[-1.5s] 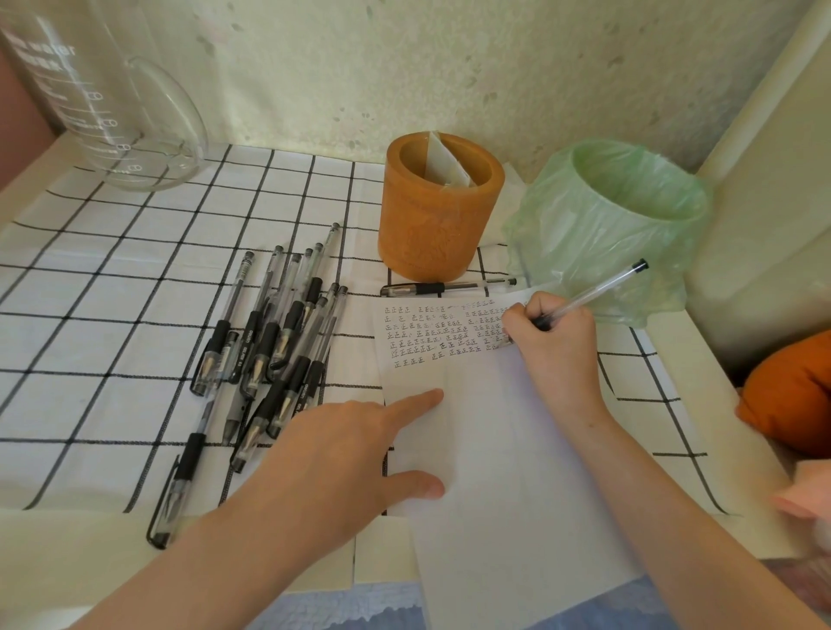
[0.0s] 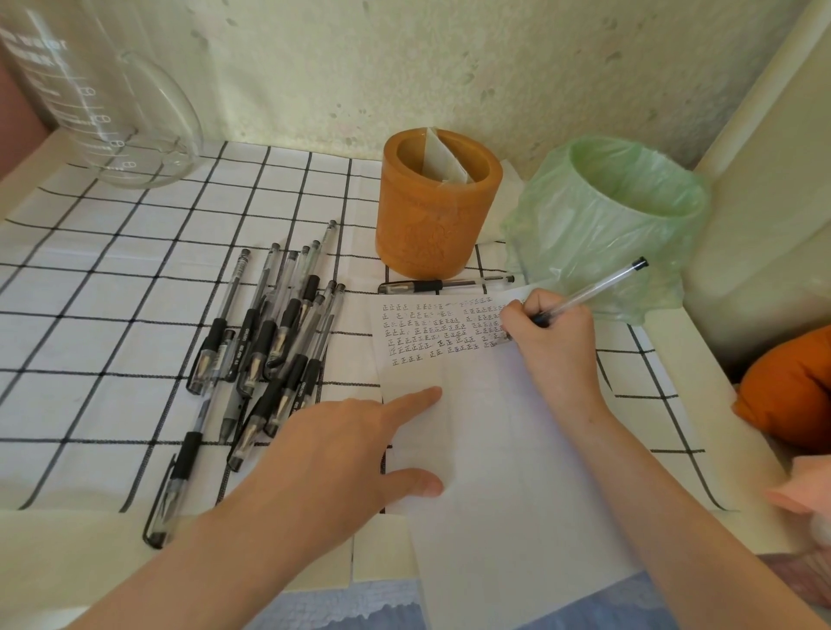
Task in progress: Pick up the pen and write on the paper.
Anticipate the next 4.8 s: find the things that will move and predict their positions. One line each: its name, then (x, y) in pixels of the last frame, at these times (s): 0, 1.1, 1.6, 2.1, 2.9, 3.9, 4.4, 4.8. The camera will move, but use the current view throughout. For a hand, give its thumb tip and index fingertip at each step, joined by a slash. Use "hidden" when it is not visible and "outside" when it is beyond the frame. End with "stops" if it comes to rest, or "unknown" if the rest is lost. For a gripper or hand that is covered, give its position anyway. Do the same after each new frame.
clear gel pen with black grip: (579, 299) (592, 289) (531, 333) (484, 352) (461, 337) (459, 290) stops
clear gel pen with black grip: (301, 351) (301, 351) (301, 351) (301, 351) (301, 351) (306, 337) (431, 351) (460, 323)
left hand: (462, 467)/(462, 363) (457, 463)/(452, 355) (434, 385)/(415, 280) (443, 398)/(441, 341) (416, 357)/(407, 409) (334, 354)/(306, 366) (424, 386)/(404, 385) (421, 352)/(440, 371)
right hand: (508, 312)/(527, 336) (528, 260)/(519, 306) (469, 310)/(520, 349) (424, 355)/(445, 368) (438, 336)/(415, 356) (465, 305)/(448, 304) (426, 304)/(398, 332) (429, 325)/(426, 340)

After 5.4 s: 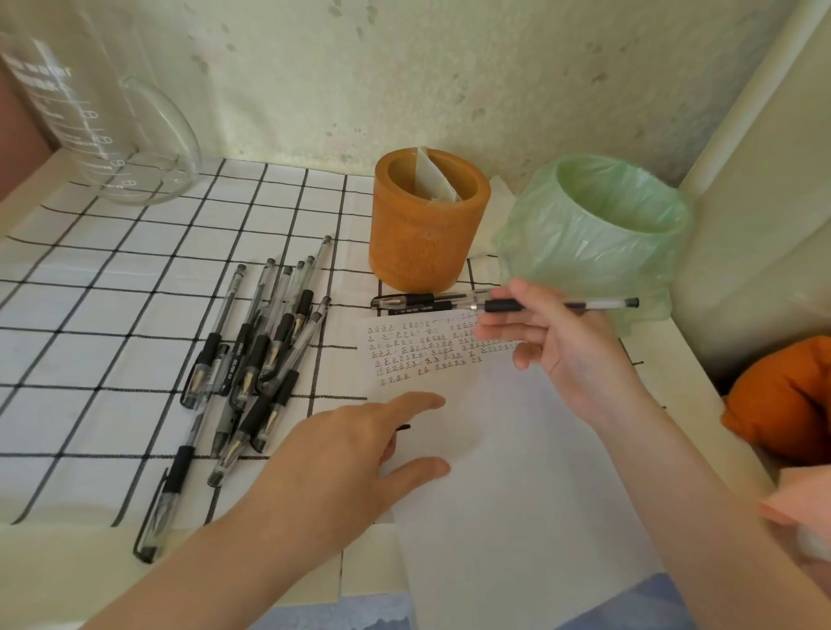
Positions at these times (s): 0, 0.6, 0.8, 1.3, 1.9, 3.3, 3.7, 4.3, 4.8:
clear gel pen with black grip: (551, 305) (570, 318) (570, 318) (561, 318) (563, 319) (563, 315) (537, 319) (464, 355) (446, 343)
left hand: (456, 457)/(458, 380) (451, 481)/(454, 383) (451, 480)/(454, 382) (452, 480)/(454, 381) (449, 480)/(453, 381) (450, 472)/(449, 381) (403, 384)/(406, 303) (427, 403)/(429, 343) (416, 378)/(398, 402)
right hand: (513, 282)/(492, 297) (492, 303)/(518, 346) (501, 317)/(520, 348) (499, 319)/(518, 349) (501, 323)/(522, 350) (505, 325)/(526, 348) (483, 295)/(484, 323) (414, 347)/(441, 372) (434, 340)/(409, 359)

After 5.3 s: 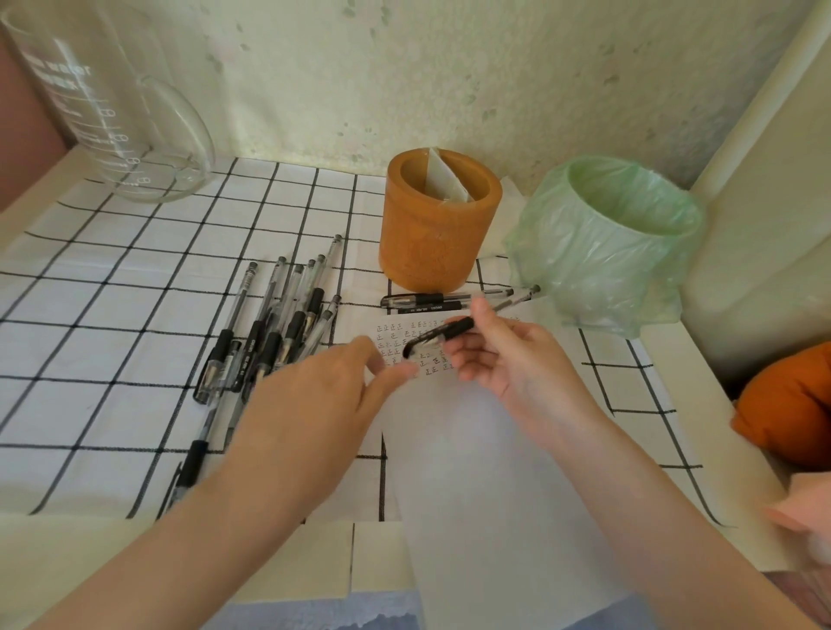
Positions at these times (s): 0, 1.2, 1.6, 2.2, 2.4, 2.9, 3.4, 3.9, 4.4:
clear gel pen with black grip: (313, 348) (338, 357) (365, 336) (418, 346) (430, 340) (461, 356) (573, 311) (579, 319) (573, 319)
left hand: (417, 364)/(389, 359) (329, 377)/(323, 380) (352, 367)/(352, 343) (408, 370)/(427, 380) (408, 364)/(432, 368) (447, 375)/(447, 373) (432, 419)/(463, 410) (433, 421)/(459, 405) (431, 418)/(459, 404)
right hand: (472, 296)/(444, 333) (451, 324)/(430, 335) (427, 318)/(409, 341) (425, 323)/(408, 335) (437, 319)/(416, 336) (415, 353)/(451, 357) (498, 293)/(511, 327) (520, 317)/(539, 345) (518, 319)/(537, 348)

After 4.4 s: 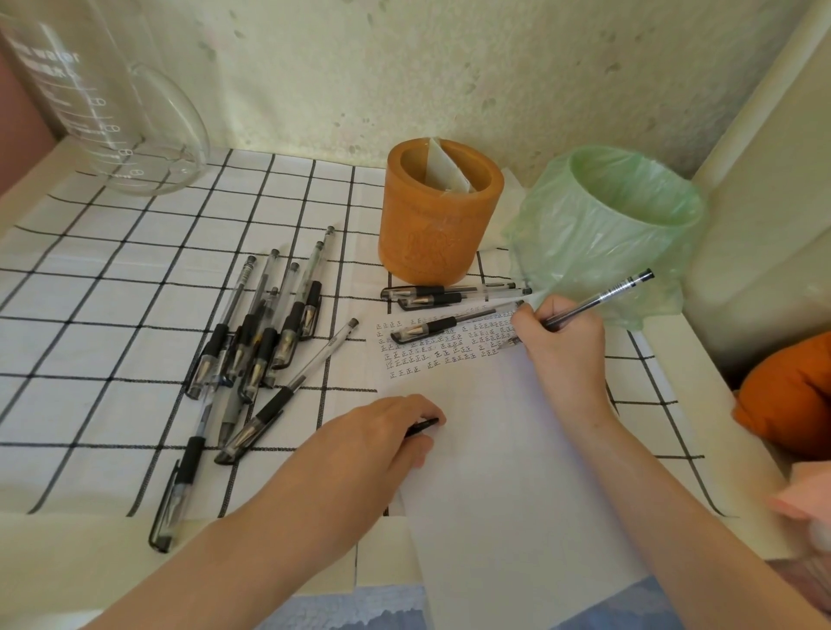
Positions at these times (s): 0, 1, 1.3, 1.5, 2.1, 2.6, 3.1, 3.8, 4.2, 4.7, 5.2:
clear gel pen with black grip: (576, 310) (578, 310) (579, 310) (578, 311) (580, 310) (564, 304) (489, 351) (467, 334) (468, 321) (463, 322) (461, 321)
clear gel pen with black grip: (287, 391) (287, 391) (287, 391) (287, 391) (287, 391) (287, 391) (287, 391) (287, 391) (296, 387) (306, 384) (410, 350)
left hand: (435, 412)/(463, 397) (434, 410)/(461, 393) (433, 409)/(461, 392) (433, 411)/(461, 393) (434, 414)/(459, 399) (445, 387)/(421, 333) (455, 395)/(431, 354) (405, 360)/(395, 409) (404, 344)/(372, 348) (314, 410)/(317, 372) (425, 359)/(409, 356)
right hand: (519, 311)/(540, 341) (520, 315)/(538, 340) (519, 314)/(538, 341) (519, 317)/(537, 340) (521, 318)/(544, 336) (501, 281)/(504, 321) (432, 327)/(430, 372) (448, 328)/(432, 346) (461, 296)/(434, 324) (478, 298)/(450, 312) (447, 294)/(417, 325)

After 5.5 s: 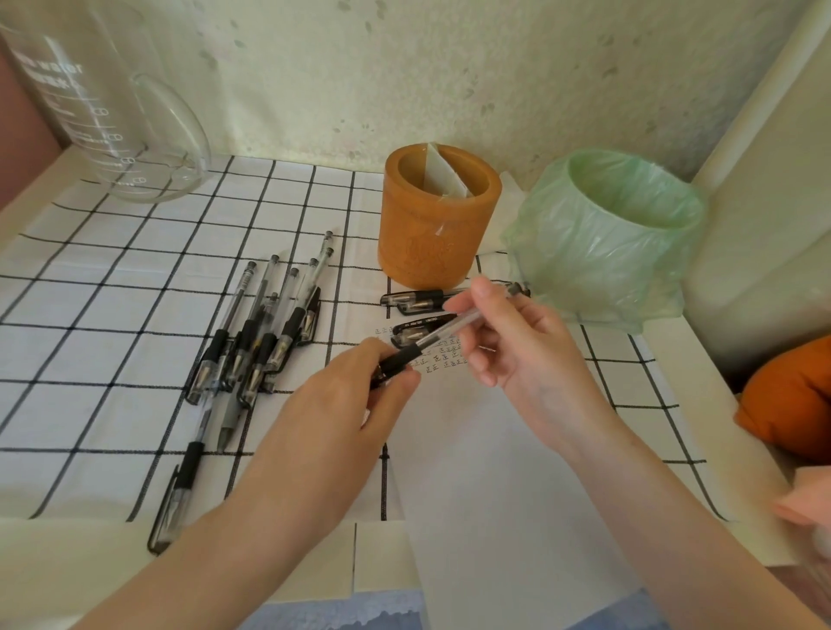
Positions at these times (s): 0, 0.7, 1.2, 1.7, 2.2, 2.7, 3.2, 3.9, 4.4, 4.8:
clear gel pen with black grip: (439, 336) (473, 352) (594, 311) (586, 311) (579, 311) (580, 310) (583, 311) (581, 311) (602, 305) (526, 332)
left hand: (420, 367)/(416, 374) (456, 394)/(452, 382) (461, 464)/(460, 379) (447, 458)/(455, 379) (448, 458)/(454, 380) (447, 455)/(455, 380) (446, 456)/(454, 380) (445, 456)/(453, 381) (410, 381)/(427, 336) (431, 387)/(415, 295)
right hand: (473, 286)/(442, 316) (432, 352)/(439, 367) (518, 291)/(516, 323) (520, 315)/(540, 346) (518, 312)/(536, 344) (519, 320)/(542, 345) (520, 318)/(538, 346) (520, 321)/(543, 343) (530, 283)/(527, 324) (477, 313)/(499, 349)

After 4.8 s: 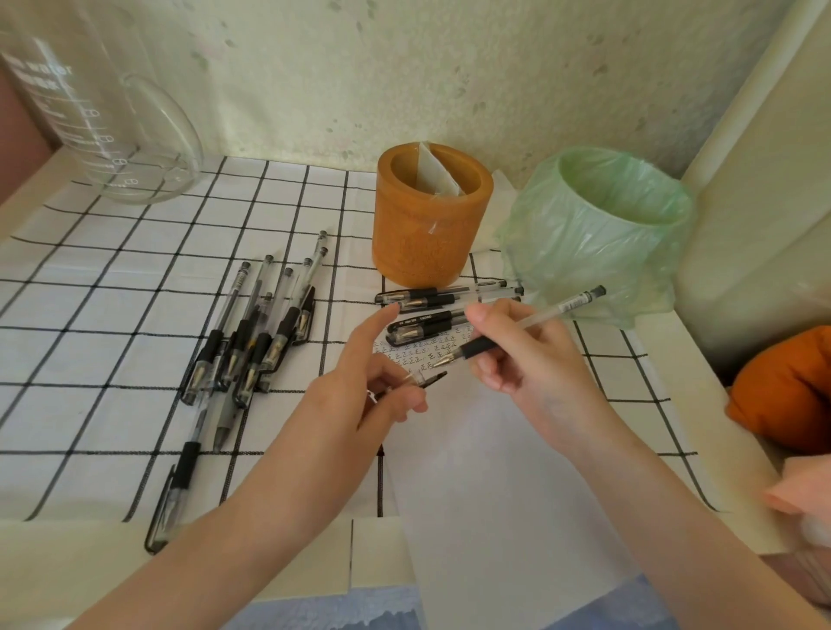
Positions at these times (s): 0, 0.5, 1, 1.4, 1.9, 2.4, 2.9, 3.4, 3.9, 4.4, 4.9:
clear gel pen with black grip: (518, 327) (463, 339) (445, 337) (464, 308) (432, 292) stops
clear gel pen with black grip: (293, 312) (293, 312) (293, 312) (293, 312) (307, 314) (421, 331) (459, 330) (589, 295) (581, 313) stops
left hand: (425, 384)/(409, 293) (420, 378)/(407, 409) (416, 379)/(404, 405) (333, 350)/(317, 344) (267, 356)/(274, 312) (389, 366)/(403, 339) (423, 360)/(434, 371) (449, 436)/(449, 370) (450, 459)/(456, 375) stops
right hand: (470, 310)/(492, 345) (444, 334)/(419, 350) (432, 321)/(406, 357) (476, 282)/(454, 323) (465, 306)/(439, 311) (426, 314)/(412, 318) (419, 338)/(417, 344) (545, 269)/(518, 284) (522, 306)/(539, 340) stops

